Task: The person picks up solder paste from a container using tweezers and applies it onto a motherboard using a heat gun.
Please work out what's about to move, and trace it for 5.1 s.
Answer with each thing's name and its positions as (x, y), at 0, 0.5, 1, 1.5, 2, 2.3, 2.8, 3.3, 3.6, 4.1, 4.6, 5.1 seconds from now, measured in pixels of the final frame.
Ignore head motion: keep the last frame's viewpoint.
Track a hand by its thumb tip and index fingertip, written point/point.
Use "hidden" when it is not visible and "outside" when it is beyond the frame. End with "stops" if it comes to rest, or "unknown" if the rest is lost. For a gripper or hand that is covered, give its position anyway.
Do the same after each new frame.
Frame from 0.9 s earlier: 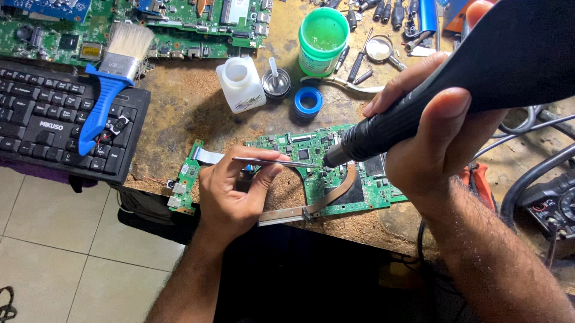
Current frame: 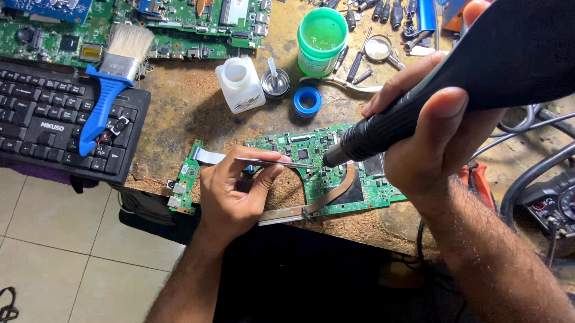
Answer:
black heat gun: (458, 83) (460, 81) (467, 76) (464, 77) (470, 77) (479, 77) (478, 78) (464, 77) (463, 78) (461, 80) (457, 83) (455, 86)
right hand: (451, 96)/(468, 17) (456, 96)/(476, 14) (475, 89)/(487, 4) (468, 92)/(489, 4) (483, 96)/outside (529, 91)/(506, 8) (510, 89)/(517, 9) (466, 89)/(487, 4) (466, 93)/(485, 7) (463, 95)/(477, 7) (452, 96)/(466, 16) (447, 97)/(458, 18)

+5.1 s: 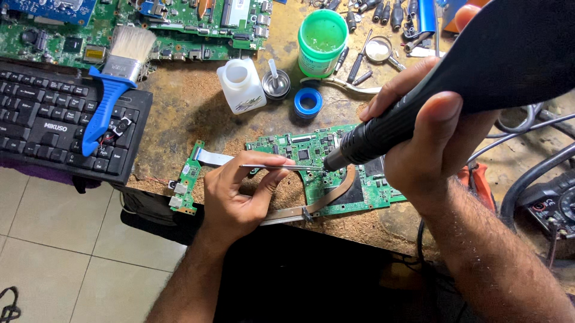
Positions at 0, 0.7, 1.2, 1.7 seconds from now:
right hand: (445, 98)/(457, 19) (445, 97)/(458, 18) (447, 104)/(451, 30) (458, 96)/(478, 12)

